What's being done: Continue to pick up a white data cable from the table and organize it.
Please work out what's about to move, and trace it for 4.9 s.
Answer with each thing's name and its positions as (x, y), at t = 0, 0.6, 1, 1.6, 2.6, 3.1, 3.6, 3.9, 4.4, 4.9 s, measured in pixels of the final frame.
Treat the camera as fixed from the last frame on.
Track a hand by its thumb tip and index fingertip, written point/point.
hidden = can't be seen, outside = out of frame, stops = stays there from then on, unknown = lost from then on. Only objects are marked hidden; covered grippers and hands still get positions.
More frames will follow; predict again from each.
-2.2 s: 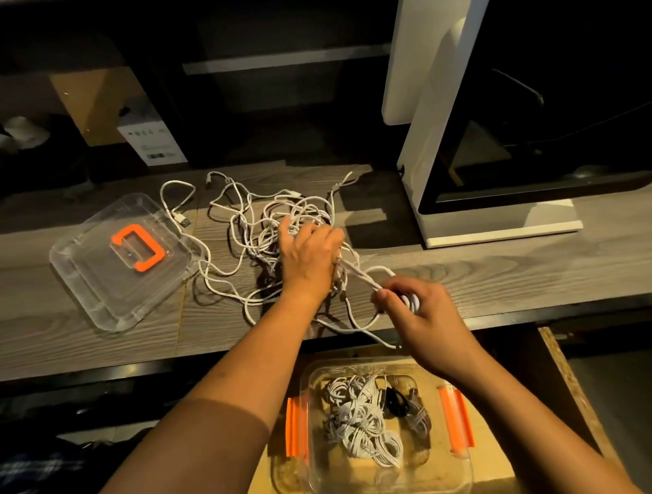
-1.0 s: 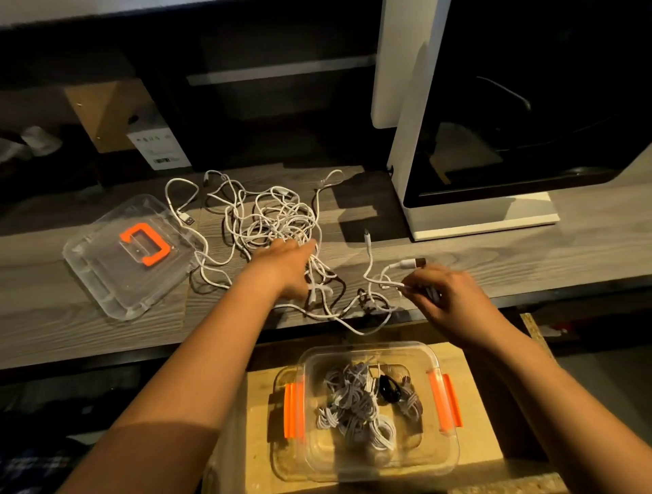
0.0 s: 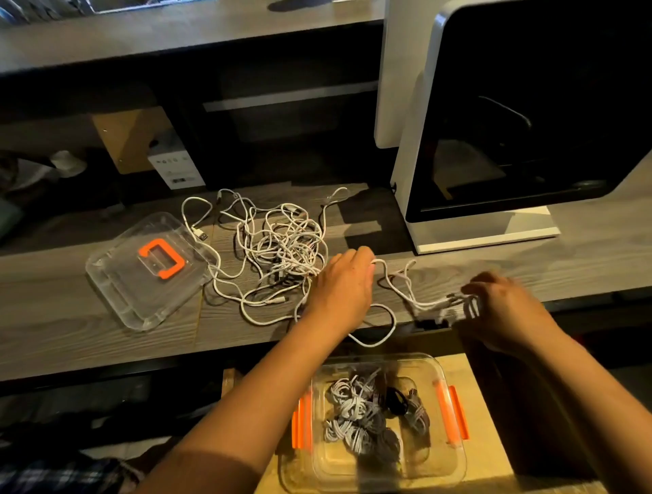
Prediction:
white data cable: (423, 299) (414, 298) (410, 300) (396, 309) (384, 285) (398, 285) (375, 265) (376, 269) (387, 283) (359, 276)
left hand: (372, 258)/(368, 262) (390, 283)/(389, 278) (393, 289)/(414, 271) (338, 261)/(356, 246) (378, 229)/(374, 232) (379, 288)/(349, 282) (364, 249)/(384, 231) (370, 224)/(364, 233) (379, 285)/(347, 288) (353, 257)/(371, 244)
right hand: (448, 321)/(455, 288) (402, 319)/(399, 317) (403, 315)/(406, 334) (377, 350)/(374, 355) (345, 319)/(343, 317) (401, 275)/(399, 284) (388, 266)/(385, 282) (328, 320)/(323, 313) (388, 276)/(395, 282) (373, 285)/(372, 303)

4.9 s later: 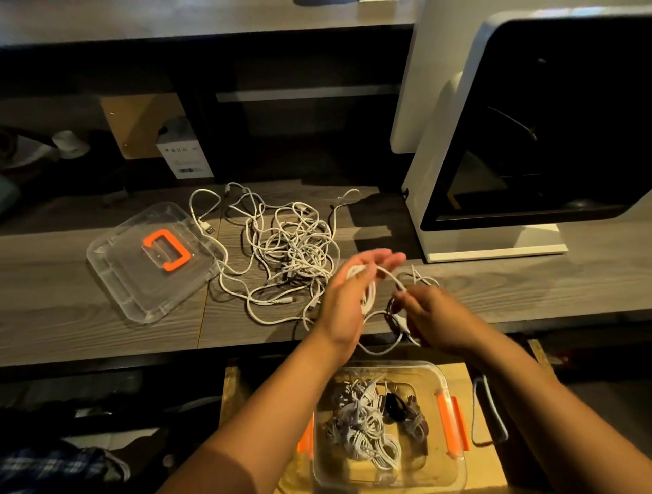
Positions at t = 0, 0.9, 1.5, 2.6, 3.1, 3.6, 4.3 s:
white data cable: (377, 283) (410, 285) (390, 263) (397, 275) (373, 288) (380, 288) (395, 272)
left hand: (374, 264)/(394, 253) (375, 305)/(363, 286) (407, 211)/(412, 208) (405, 245)/(430, 240) (340, 208)/(344, 214) (373, 251)/(355, 260) (405, 264)/(424, 249)
right hand: (390, 293)/(387, 311) (430, 263)/(445, 272) (375, 322)/(373, 323) (423, 282)/(418, 276) (372, 313)/(350, 295) (390, 287)/(398, 298) (421, 257)/(404, 285)

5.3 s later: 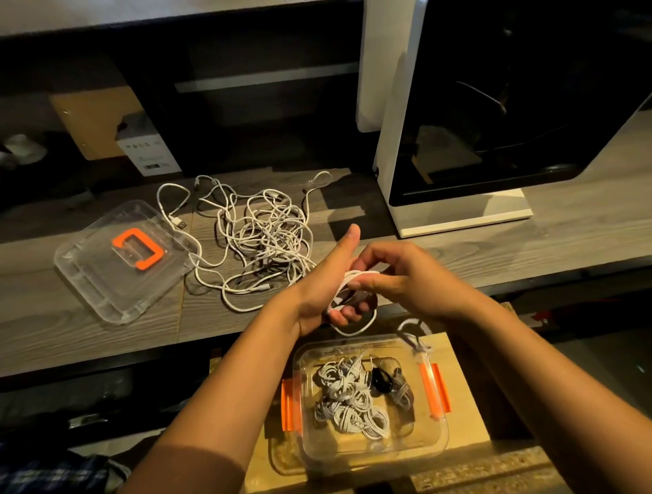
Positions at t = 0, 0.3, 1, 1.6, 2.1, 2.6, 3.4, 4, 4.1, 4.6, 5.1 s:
white data cable: (351, 287) (372, 263) (380, 302) (354, 269) (391, 304) (328, 266) (375, 324) (350, 274) (331, 264) (302, 278) (338, 262)
left hand: (359, 225)/(391, 278) (389, 240)/(381, 251) (376, 299)/(363, 308) (350, 253)/(335, 256) (384, 288)/(380, 303) (315, 263)/(330, 262) (360, 313)/(362, 317) (340, 263)/(359, 254) (320, 264)/(333, 250) (287, 274)/(297, 261) (323, 263)/(334, 254)
right hand: (348, 280)/(349, 277) (372, 242)/(381, 248) (393, 261)/(379, 258) (350, 304)/(347, 307) (377, 275)/(384, 281) (337, 301)/(324, 303) (374, 307)/(365, 300) (353, 264)/(343, 264) (362, 272)/(345, 271) (387, 286)/(373, 263) (342, 324)/(341, 285)

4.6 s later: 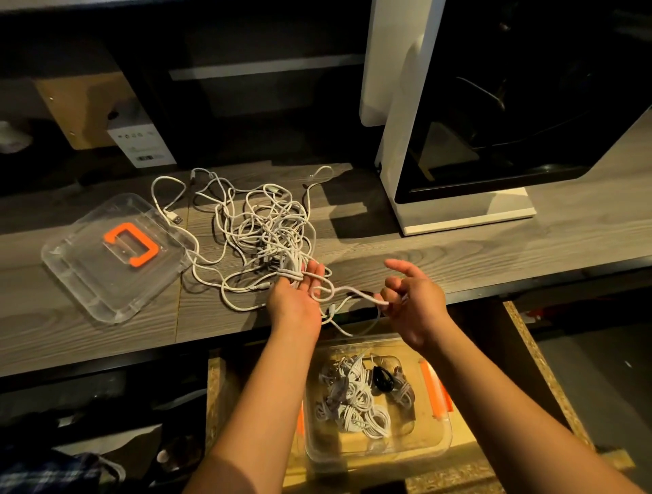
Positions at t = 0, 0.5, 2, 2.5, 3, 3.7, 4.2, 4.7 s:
white data cable: (306, 277) (343, 261) (389, 308) (397, 312) (348, 266) (393, 303) (340, 272) (350, 274)
left hand: (290, 273)/(301, 259) (329, 262)/(340, 253) (377, 289)/(377, 302) (393, 296)/(401, 302) (327, 258)/(335, 263) (382, 285)/(387, 294) (358, 274)/(361, 276) (350, 277)/(379, 260)
right hand: (393, 286)/(379, 262) (348, 325)/(346, 285) (381, 269)/(384, 276) (388, 269)/(389, 273) (346, 325)/(341, 318) (384, 225)/(385, 250) (386, 249)/(370, 240) (367, 266)/(369, 279)

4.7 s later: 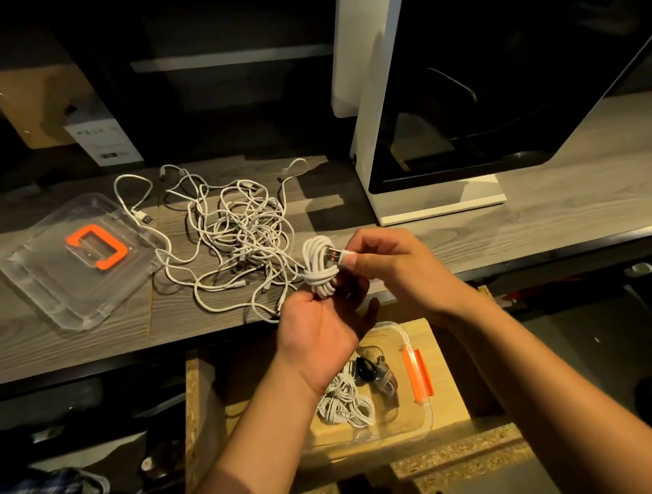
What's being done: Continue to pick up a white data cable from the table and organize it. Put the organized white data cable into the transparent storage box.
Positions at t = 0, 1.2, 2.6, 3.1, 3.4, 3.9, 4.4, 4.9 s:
white data cable: (321, 265) (333, 299) (266, 268) (315, 327) (327, 365) (330, 376) (330, 376) hidden
white data cable: hidden hidden hidden (320, 299) (320, 299) (319, 272) (329, 302) (327, 292)
left hand: (324, 269)/(354, 251) (323, 292)/(330, 301) (277, 275)/(281, 269) (310, 325)/(306, 321) (315, 360)/(313, 357) (312, 317)/(295, 269) (306, 294)/(310, 283) (316, 295)/(319, 287)
right hand: (339, 257)/(342, 270) (348, 300)/(337, 293) (282, 284)/(274, 280) (325, 324)/(321, 317) (338, 366)/(334, 357) (332, 291)/(323, 296) (330, 316)/(336, 323) (329, 304)/(334, 289)

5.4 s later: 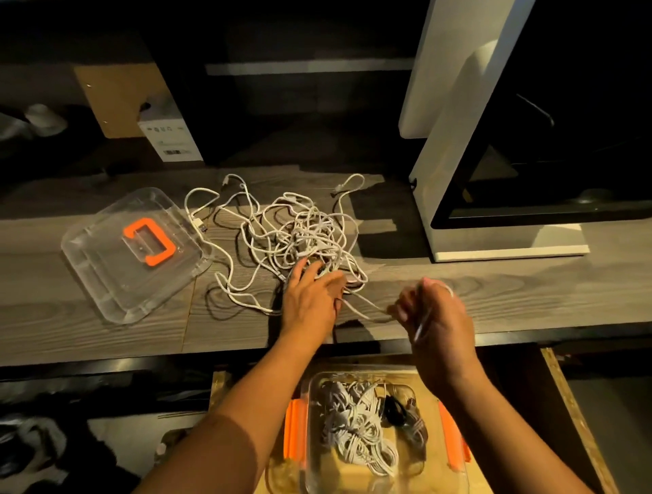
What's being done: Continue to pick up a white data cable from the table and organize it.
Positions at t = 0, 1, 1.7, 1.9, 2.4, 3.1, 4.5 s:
white data cable: (392, 306) (449, 284) (480, 356) (490, 363) (431, 379) (396, 390) (430, 304)
left hand: (339, 283)/(350, 266) (369, 312)/(346, 254) (366, 340)/(388, 311) (384, 363)/(393, 369) (361, 330)/(384, 308) (384, 276)/(408, 277) (356, 337)/(379, 308)
right hand: (412, 277)/(412, 293) (431, 287)/(416, 289) (474, 374)/(446, 379) (477, 371)/(449, 374) (436, 371)/(440, 325) (364, 387)/(366, 401) (444, 291)/(434, 292)

